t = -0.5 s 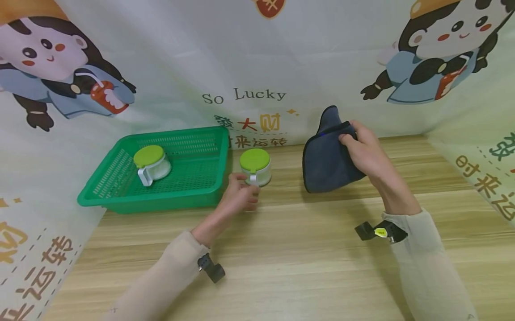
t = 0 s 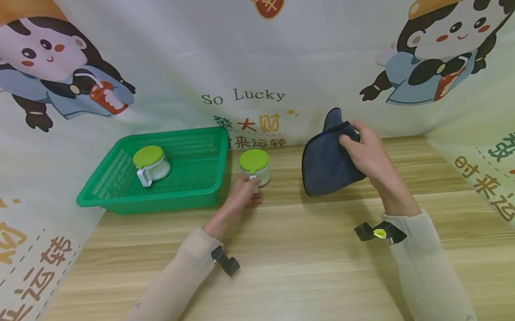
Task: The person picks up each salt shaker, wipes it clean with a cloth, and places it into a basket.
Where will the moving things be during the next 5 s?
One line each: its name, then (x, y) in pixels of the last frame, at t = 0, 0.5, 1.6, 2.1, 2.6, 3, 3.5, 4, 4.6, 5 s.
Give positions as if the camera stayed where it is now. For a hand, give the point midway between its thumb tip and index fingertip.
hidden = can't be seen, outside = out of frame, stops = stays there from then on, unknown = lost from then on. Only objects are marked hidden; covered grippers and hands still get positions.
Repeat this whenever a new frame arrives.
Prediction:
white salt shaker with green lid: (255, 167) (256, 167) (275, 151) (270, 148) (251, 141) (260, 146) (250, 144) (256, 146) (264, 149) (256, 147)
dark blue-gray cloth: (329, 159) (329, 157) (314, 151) (302, 149) (279, 153) (290, 153) (278, 155) (286, 156) (295, 156) (287, 156)
left hand: (253, 180) (254, 180) (263, 169) (260, 167) (254, 162) (261, 166) (256, 163) (259, 167) stops
right hand: (328, 135) (326, 136) (310, 134) (289, 149) (267, 166) (277, 159) (266, 163) (272, 162) (283, 153) (274, 158)

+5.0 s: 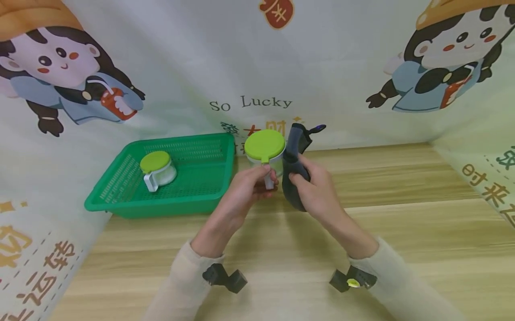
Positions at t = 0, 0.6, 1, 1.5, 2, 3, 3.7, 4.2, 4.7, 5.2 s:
white salt shaker with green lid: (265, 152) (275, 154) (263, 152) (273, 154) (262, 150) (281, 158) (284, 160) (282, 157) (285, 159) (304, 177)
dark blue-gray cloth: (295, 161) (304, 158) (292, 158) (303, 159) (290, 160) (309, 156) (311, 153) (310, 154) (312, 150) (302, 143)
left hand: (267, 172) (270, 175) (265, 171) (265, 174) (262, 171) (270, 179) (266, 181) (266, 178) (263, 181) (264, 190)
right hand: (281, 164) (292, 157) (281, 163) (292, 157) (279, 167) (296, 158) (301, 154) (298, 155) (301, 152) (311, 156)

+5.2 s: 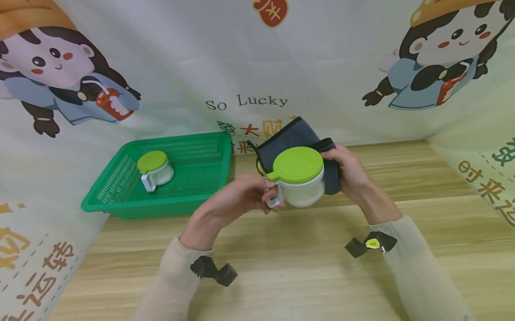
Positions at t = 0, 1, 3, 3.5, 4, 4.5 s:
white salt shaker with green lid: (299, 176) (306, 188) (303, 186) (298, 182) (304, 189) (303, 188)
dark blue-gray cloth: (298, 142) (295, 154) (317, 161) (325, 169) (299, 156) (305, 153)
right hand: (306, 155) (306, 162) (307, 165) (311, 161) (304, 166) (307, 159)

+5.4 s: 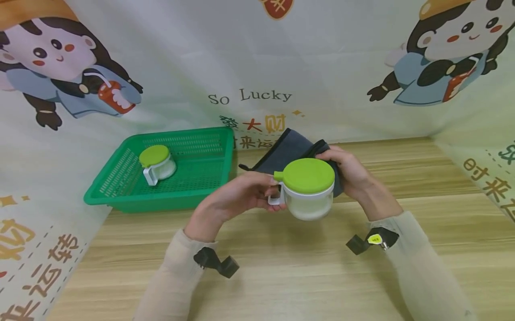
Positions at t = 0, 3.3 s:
white salt shaker with green lid: (308, 187) (287, 155)
dark blue-gray cloth: (296, 152) (304, 192)
left hand: (264, 186) (253, 172)

